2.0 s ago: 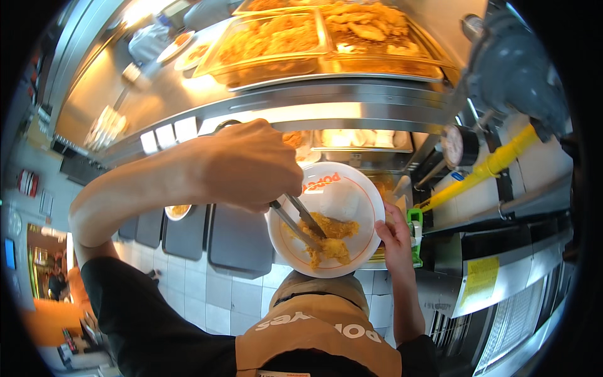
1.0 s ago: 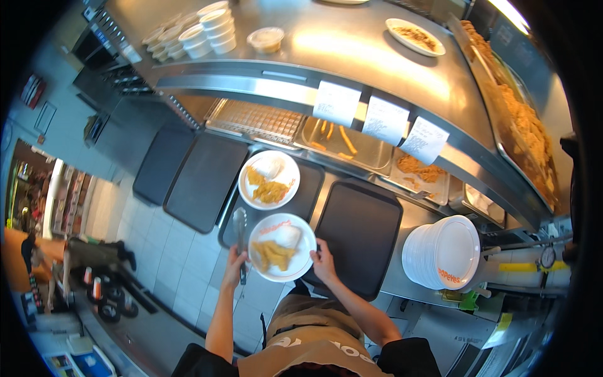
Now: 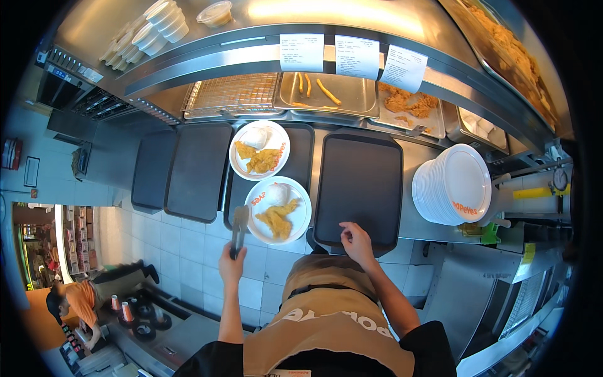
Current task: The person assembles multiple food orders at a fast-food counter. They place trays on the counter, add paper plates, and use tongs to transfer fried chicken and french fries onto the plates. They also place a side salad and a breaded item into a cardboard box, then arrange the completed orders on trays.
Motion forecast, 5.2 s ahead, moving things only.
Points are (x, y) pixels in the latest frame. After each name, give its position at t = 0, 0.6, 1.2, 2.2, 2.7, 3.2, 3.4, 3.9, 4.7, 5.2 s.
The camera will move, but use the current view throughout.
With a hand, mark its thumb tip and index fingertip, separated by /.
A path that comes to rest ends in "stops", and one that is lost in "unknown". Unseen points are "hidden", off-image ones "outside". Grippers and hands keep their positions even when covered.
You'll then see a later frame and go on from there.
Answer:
metal tongs: (238, 232) (372, 235) (472, 217) hidden hidden hidden hidden hidden hidden hidden
white bowl of spaghetti: outside outside outside outside (373, 186) (368, 215) (370, 216) (374, 219) stops
white order receipt: (357, 57) (357, 57) (357, 57) (357, 57) (357, 57) (357, 57) (357, 57) (357, 57) (308, 139) (225, 186)
left hand: (245, 249)/(235, 244) (369, 279)/(367, 241) (351, 96)/(347, 89) outside (315, 182)/(314, 171) (342, 215)/(341, 209) (343, 219)/(345, 212) (299, 204)/(305, 197) (303, 145)/(308, 141) (225, 191)/(224, 186)
right hand: (344, 235)/(343, 225) (370, 268)/(391, 239) (469, 230)/(483, 221) (420, 257)/(425, 248) (381, 239)/(385, 225) (386, 236)/(387, 224) (397, 237)/(401, 225) (360, 74)/(360, 69) (326, 166)/(334, 157) (299, 232)/(299, 224)

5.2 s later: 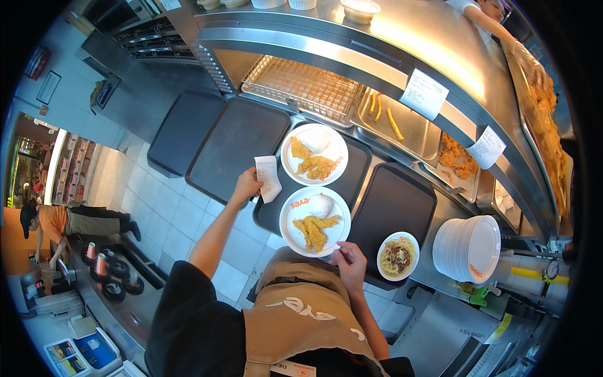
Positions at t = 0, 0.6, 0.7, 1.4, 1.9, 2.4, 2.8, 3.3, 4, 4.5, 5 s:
white order receipt: (269, 178) (263, 163) stops
left hand: (262, 181)/(261, 176) (254, 189)/(245, 177) (241, 206)/(234, 199) (306, 195)/(303, 193) (247, 174)/(243, 174) (277, 180)/(274, 172) (311, 293)/(316, 289) (367, 352)/(362, 349) outside outside outside
right hand: (336, 251)/(337, 243) (339, 292)/(339, 289) (334, 290)/(333, 285) (308, 340)/(310, 336) (306, 354)/(307, 351) (301, 344)/(303, 341) (291, 346)/(293, 345) outside/(321, 376) outside outside outside

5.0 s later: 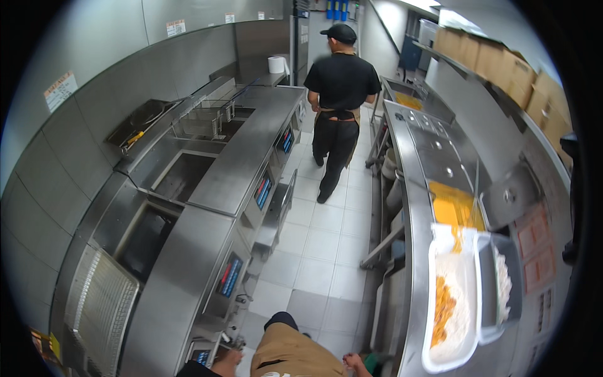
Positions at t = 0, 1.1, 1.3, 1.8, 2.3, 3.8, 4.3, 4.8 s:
left hand: (245, 356)/(241, 358) outside outside outside outside unknown
right hand: (342, 357)/(342, 358) (244, 339)/(245, 338) outside/(244, 375) outside unknown

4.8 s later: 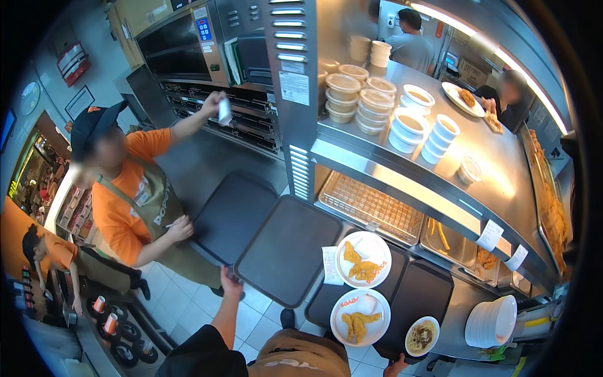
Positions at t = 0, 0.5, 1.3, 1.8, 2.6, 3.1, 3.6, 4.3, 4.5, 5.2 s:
white plate with rice and chicken: (360, 318) (360, 318) (327, 305) (315, 299) (295, 288) stops
white plate with rice and chicken: (364, 260) (364, 260) (339, 242) (301, 230) stops
white bowl of spaghetti: (422, 336) (422, 336) (392, 325) (384, 322) (369, 317) stops
white order receipt: (333, 265) (333, 265) (294, 248) (269, 236) stops
dark plastic serving tray: (416, 309) (415, 311) (384, 298) (393, 273) (366, 290) stops
dark plastic serving tray: (232, 217) (230, 216) (291, 258) (335, 305) (427, 345) (419, 323) (419, 315) stops
dark plastic serving tray: (359, 287) (359, 287) (343, 266) (288, 255) (303, 257) stops
left hand: (223, 265)/(230, 264) (212, 253)/(213, 251) (232, 304)/(246, 295) (253, 324)/(268, 315) (394, 376)/(393, 369) outside (419, 331)/(426, 317) (417, 334)/(423, 319) unknown
right hand: (402, 354)/(408, 354) (402, 353)/(408, 352) (365, 339)/(376, 341) (319, 332)/(330, 329) outside (416, 362)/(419, 357) (423, 353)/(420, 352) (408, 346)/(407, 344) (410, 346)/(409, 343) (427, 339)/(426, 336)

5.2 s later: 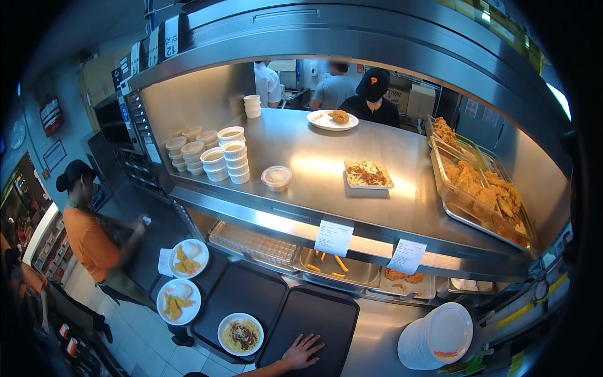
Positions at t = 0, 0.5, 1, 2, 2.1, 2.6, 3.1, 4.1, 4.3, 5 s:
brown cardboard clamshell box: hidden hidden hidden (320, 348) (322, 345) (322, 347) (326, 339) (322, 340) (322, 338) (321, 334)
square paper tray of spaghetti: (368, 175) (368, 175) (368, 175) (368, 175) (368, 175) (368, 175) (368, 175) (363, 177) (352, 186) (338, 271)
left hand: (318, 359)/(323, 343) (313, 358)/(322, 345) (315, 358)/(323, 346) (298, 349)/(298, 345) (301, 351)/(302, 347) (302, 350)/(299, 347) (323, 246)/(324, 243) (337, 172)/(335, 174) (329, 179)/(327, 184) (309, 293)/(312, 282)
right hand: (348, 369)/(350, 365) (354, 375)/(356, 371) outside (340, 374)/(343, 375) (343, 374)/(345, 375) (345, 370)/(347, 371) (344, 364)/(345, 368) (338, 366)/(342, 365) (338, 363)/(343, 361) (338, 353)/(342, 343)

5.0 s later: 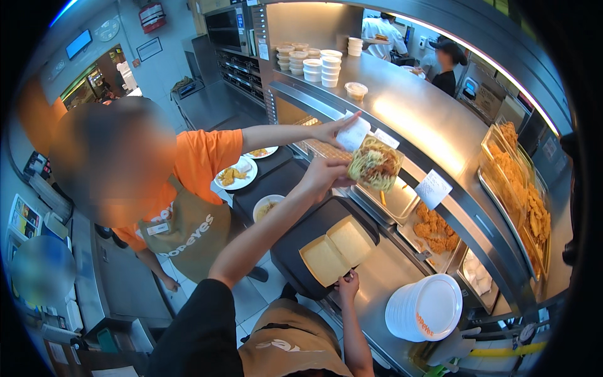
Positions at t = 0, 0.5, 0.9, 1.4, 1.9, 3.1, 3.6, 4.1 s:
square paper tray of spaghetti: (376, 164) (332, 252) (330, 267) stops
left hand: (348, 170)/(353, 167) (312, 252)/(318, 249) (311, 264)/(317, 262) (309, 264)/(318, 261) (310, 265)/(318, 262) (309, 265)/(315, 261) (309, 265)/(314, 260) (312, 260)/(314, 252)
right hand: (340, 276)/(349, 270) (345, 277)/(350, 270) (347, 277)/(348, 273) (343, 275)/(343, 274) (346, 272)/(340, 273) (347, 274)/(339, 271) (347, 273)/(339, 272) (349, 289)/(347, 288)

